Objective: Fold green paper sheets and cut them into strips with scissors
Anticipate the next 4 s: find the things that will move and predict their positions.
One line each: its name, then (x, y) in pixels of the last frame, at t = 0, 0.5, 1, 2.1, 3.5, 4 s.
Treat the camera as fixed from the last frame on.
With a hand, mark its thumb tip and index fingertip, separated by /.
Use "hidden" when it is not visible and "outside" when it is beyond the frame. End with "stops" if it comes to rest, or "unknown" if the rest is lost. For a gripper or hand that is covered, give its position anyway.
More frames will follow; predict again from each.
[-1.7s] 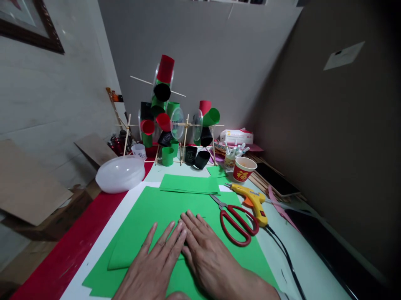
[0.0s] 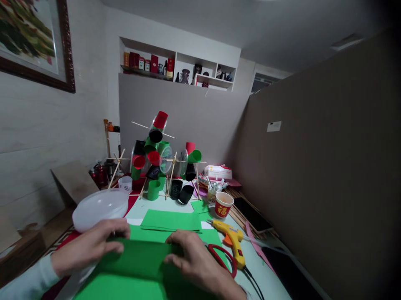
folded green paper sheet: (143, 259) (139, 243) (136, 248) (141, 269) (148, 261) outside
left hand: (122, 246)/(126, 241) (115, 216)/(114, 212) (111, 221)/(112, 211) unknown
right hand: (164, 263)/(165, 245) (162, 250)/(165, 249) (161, 255)/(162, 243) (154, 257)/(164, 272) (161, 250)/(167, 264) (158, 286)/(156, 287)

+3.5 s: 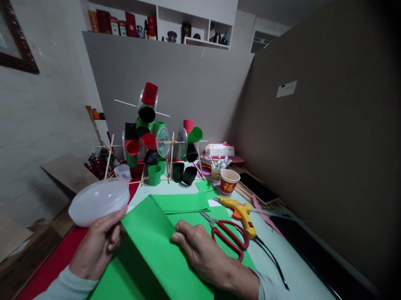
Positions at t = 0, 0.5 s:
folded green paper sheet: (160, 248) (176, 293)
left hand: (127, 205)/(119, 227) outside
right hand: (172, 237)/(181, 248) (174, 267)/(171, 269)

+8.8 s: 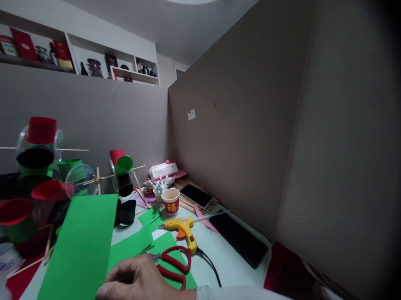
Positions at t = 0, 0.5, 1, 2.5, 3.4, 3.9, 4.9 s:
folded green paper sheet: (81, 254) outside outside outside outside outside outside
red-handled scissors: (169, 262) (169, 262) (169, 262) (106, 265) (119, 264) (112, 287) outside
right hand: (86, 295)/(106, 294) outside outside (80, 292)/(97, 264) (86, 287)/(115, 252) outside/(106, 275) outside

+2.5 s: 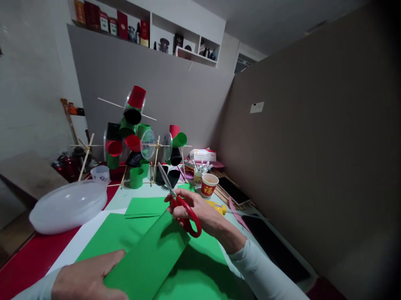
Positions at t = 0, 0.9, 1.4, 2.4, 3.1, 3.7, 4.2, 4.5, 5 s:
folded green paper sheet: (150, 257) (129, 216) (124, 204) (96, 195) (109, 201) (143, 220) (147, 223) (133, 206) (135, 209)
red-handled scissors: (180, 206) (181, 210) (176, 222) (164, 245) (177, 232) (178, 234) (180, 228) (184, 225) (180, 239)
right hand: (168, 213)/(168, 202) (163, 213)/(174, 201) (158, 219)/(167, 213) (140, 264)/(158, 245) (156, 229)/(165, 224) (156, 242)/(170, 217) (161, 241)/(170, 218) (165, 225)/(175, 216) (158, 247)/(172, 234)

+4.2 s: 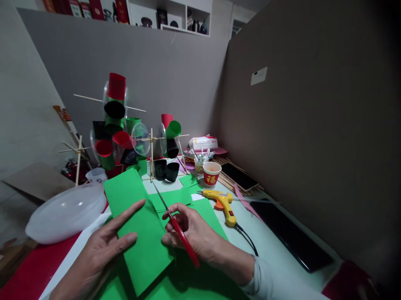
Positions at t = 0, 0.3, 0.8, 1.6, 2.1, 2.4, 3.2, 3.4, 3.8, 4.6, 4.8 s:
folded green paper sheet: (139, 227) (121, 211) (124, 213) (127, 216) (129, 265) (131, 261) (131, 272) (133, 271) (134, 268) (135, 273) (137, 268)
red-handled scissors: (178, 228) (182, 223) (178, 240) (181, 227) (189, 228) (195, 221) stops
left hand: (139, 224)/(141, 203) (130, 220)/(126, 194) unknown
right hand: (151, 249)/(167, 217) (157, 229)/(172, 214) (149, 256)/(169, 236) (154, 241)/(171, 214) (193, 238)/(193, 226) outside/(137, 286) outside outside outside outside outside

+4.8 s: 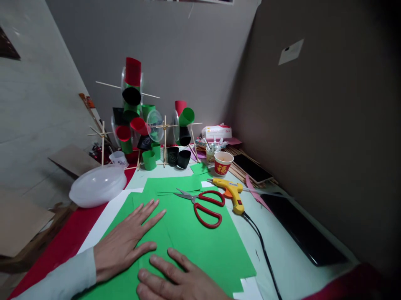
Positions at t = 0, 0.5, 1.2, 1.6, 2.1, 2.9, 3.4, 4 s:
folded green paper sheet: (152, 235) (152, 237) (152, 237) (150, 240) (148, 245) (145, 231) (141, 223) (106, 180)
left hand: (153, 246)/(165, 214) (149, 228)/(159, 204) (143, 217)/(151, 196) (119, 266)/(135, 237) (129, 243)/(135, 223) (137, 244)/(139, 222) (119, 226)/(114, 212) (103, 179)/(106, 167)
right hand: outside/(138, 292) outside/(141, 292) outside/(139, 290) outside/(137, 290) outside/(129, 298) (154, 224)/(156, 204) (150, 214)/(157, 209) (206, 205)/(203, 203)

